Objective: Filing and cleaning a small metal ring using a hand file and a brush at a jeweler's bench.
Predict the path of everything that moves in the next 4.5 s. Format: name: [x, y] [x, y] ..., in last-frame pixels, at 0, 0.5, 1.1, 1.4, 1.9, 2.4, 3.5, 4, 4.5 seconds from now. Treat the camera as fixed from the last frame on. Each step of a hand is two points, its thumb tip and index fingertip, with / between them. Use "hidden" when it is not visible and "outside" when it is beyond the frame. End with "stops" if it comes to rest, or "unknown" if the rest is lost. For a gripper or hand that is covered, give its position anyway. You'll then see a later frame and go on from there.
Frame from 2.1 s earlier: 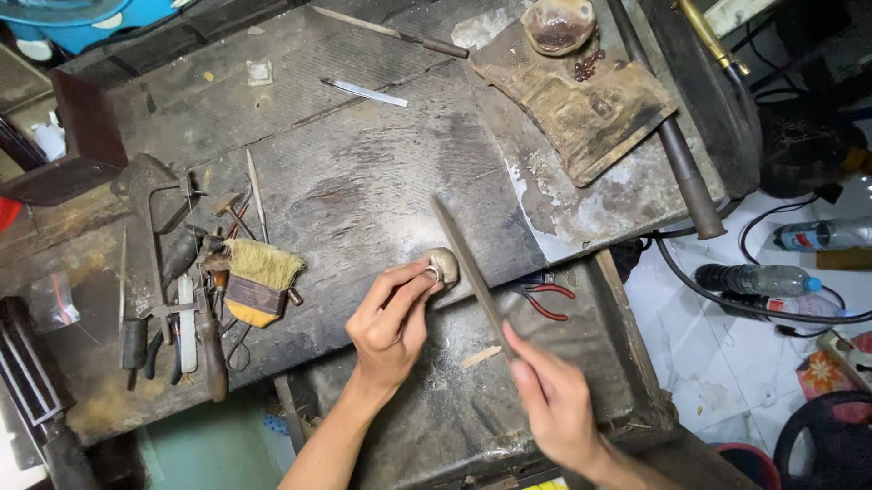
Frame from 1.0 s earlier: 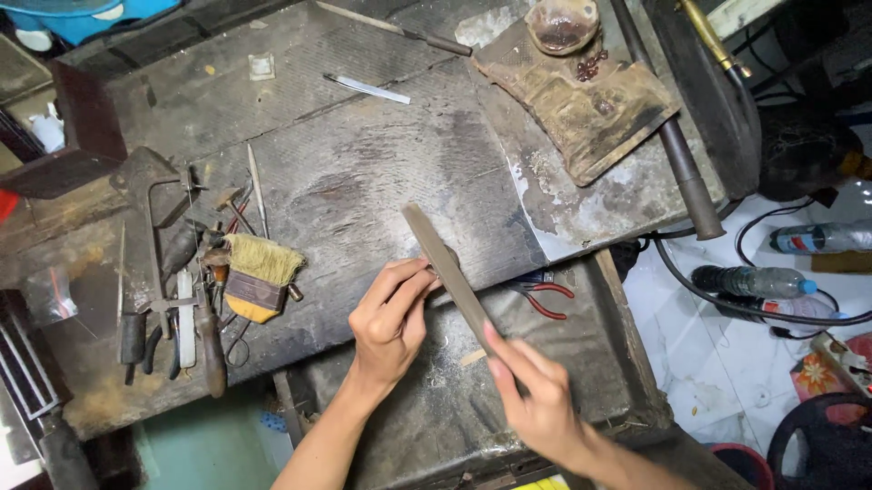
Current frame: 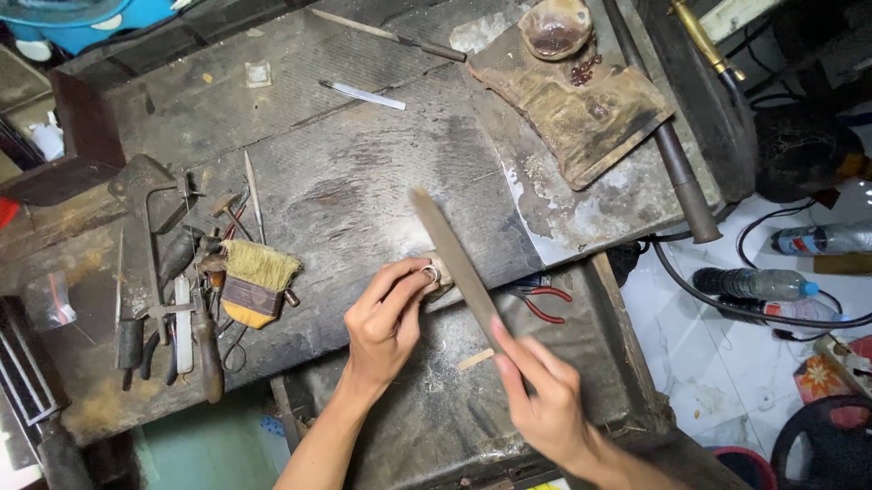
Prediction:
large flat hand file: [499, 340] [492, 335] [498, 356] [499, 341] [496, 333] [510, 368] [517, 389] [493, 333] [494, 332]
right hand: [494, 362]/[493, 321] [485, 348]/[477, 306] [493, 372]/[487, 333] [496, 363]/[493, 323] [489, 342]/[476, 299] [506, 386]/[501, 347] [513, 410]/[511, 369] [488, 351]/[484, 311] [484, 346]/[474, 304]

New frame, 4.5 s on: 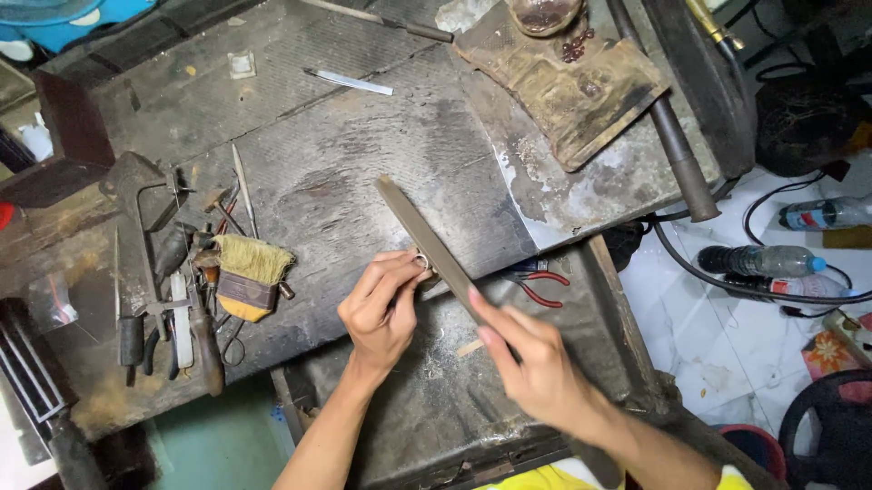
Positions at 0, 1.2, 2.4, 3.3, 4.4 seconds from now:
large flat hand file: [489, 320] [507, 377] [528, 391] [514, 368] [533, 330]
right hand: [479, 334]/[467, 292] [505, 393]/[499, 353] [526, 409]/[519, 370] [507, 379]/[500, 339] [527, 346]/[525, 304]

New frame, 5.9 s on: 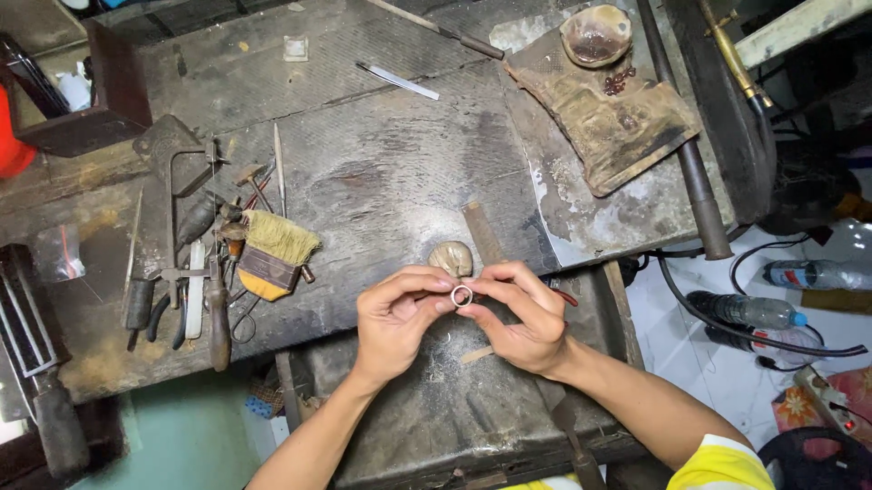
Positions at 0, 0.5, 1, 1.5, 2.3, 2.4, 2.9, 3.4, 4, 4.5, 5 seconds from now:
small silver ring: [462, 295] [464, 294] [464, 295] [467, 296] [465, 296] [464, 297] [461, 297] [463, 293] [460, 290] [453, 287] [453, 266]
left hand: [451, 296]/[448, 286] [452, 294]/[451, 288] [453, 298]/[452, 285] [465, 303]/[467, 304] [466, 309]/[467, 300] [466, 309]/[467, 302] [466, 310]/[461, 305] [465, 309]/[466, 296] [452, 296]/[445, 279] [465, 297]/[456, 277] [463, 281]/[452, 270]
right hand: [460, 299]/[465, 281] [465, 296]/[468, 285] [468, 298]/[473, 285] [468, 301]/[466, 283] [470, 298]/[464, 282] [469, 299]/[463, 281] [470, 299]/[462, 282] [472, 297]/[466, 279] [471, 294]/[466, 282] [467, 291]/[465, 293] [535, 360]/[540, 336]

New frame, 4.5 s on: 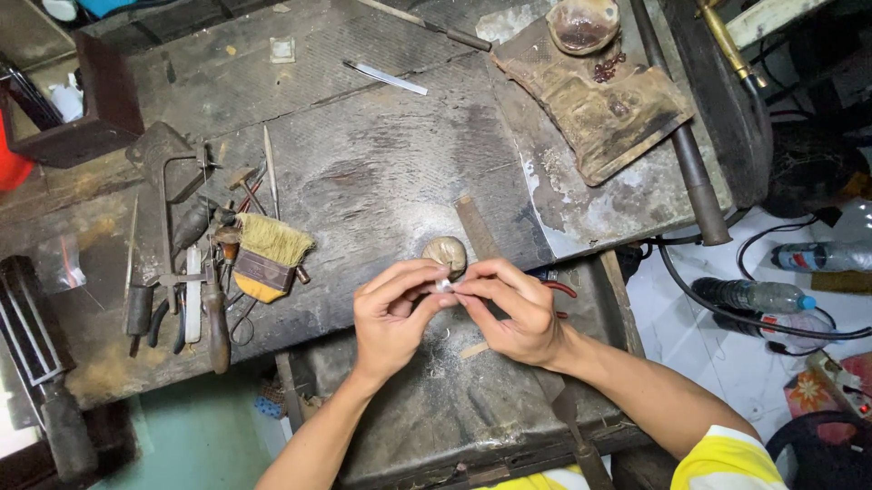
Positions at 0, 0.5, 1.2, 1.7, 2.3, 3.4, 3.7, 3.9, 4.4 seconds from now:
small silver ring: [444, 284] [445, 263] stops
large flat hand file: [535, 358] [537, 350] [517, 375] [504, 390] [476, 301] [495, 308] [513, 400] [500, 342] [515, 395]
left hand: [457, 294]/[448, 274] [455, 278]/[444, 267] [445, 273]/[447, 266] [445, 277]/[446, 266] [439, 279]/[445, 265] [433, 280]/[444, 265] [437, 278]/[444, 265] [431, 284]/[446, 269] [442, 274]/[446, 262]
right hand: [458, 288]/[456, 290] [533, 354]/[537, 330] [522, 405]/[514, 365] [508, 410]/[500, 370] [475, 318]/[467, 275] [487, 324]/[482, 283] [514, 428]/[510, 391] [491, 361]/[487, 321] [512, 420]/[512, 383]

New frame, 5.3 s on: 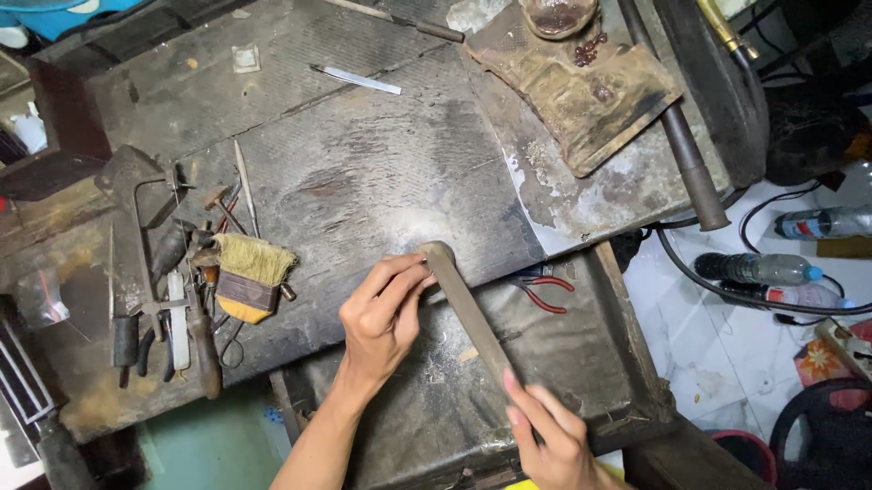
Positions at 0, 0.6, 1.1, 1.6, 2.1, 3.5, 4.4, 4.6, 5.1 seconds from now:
large flat hand file: [515, 395] [517, 394] [495, 326] [485, 339] [516, 403] [517, 402] [496, 343] [478, 304] [499, 350]
right hand: [511, 412]/[506, 376] [516, 418]/[515, 384] [493, 349]/[486, 307] [481, 357]/[474, 315] [524, 434]/[515, 392] [522, 426]/[515, 386] [494, 362]/[484, 315] [478, 316]/[464, 268] [495, 368]/[487, 328]

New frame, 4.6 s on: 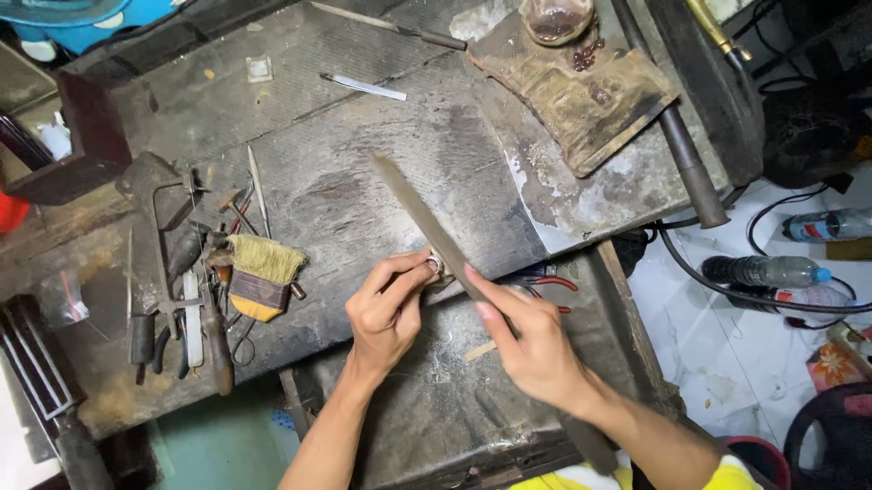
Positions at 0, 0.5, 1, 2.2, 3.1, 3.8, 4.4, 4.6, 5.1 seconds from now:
large flat hand file: [481, 302] [502, 348] [518, 393] [488, 314] [509, 370] [512, 361] [498, 323] [519, 396] [499, 320]
right hand: [481, 314]/[467, 267] [498, 366]/[490, 327] [517, 417]/[514, 379] [485, 330]/[477, 290] [508, 394]/[505, 353] [511, 387]/[508, 348] [501, 343]/[493, 303] [524, 422]/[516, 380] [501, 341]/[492, 298]

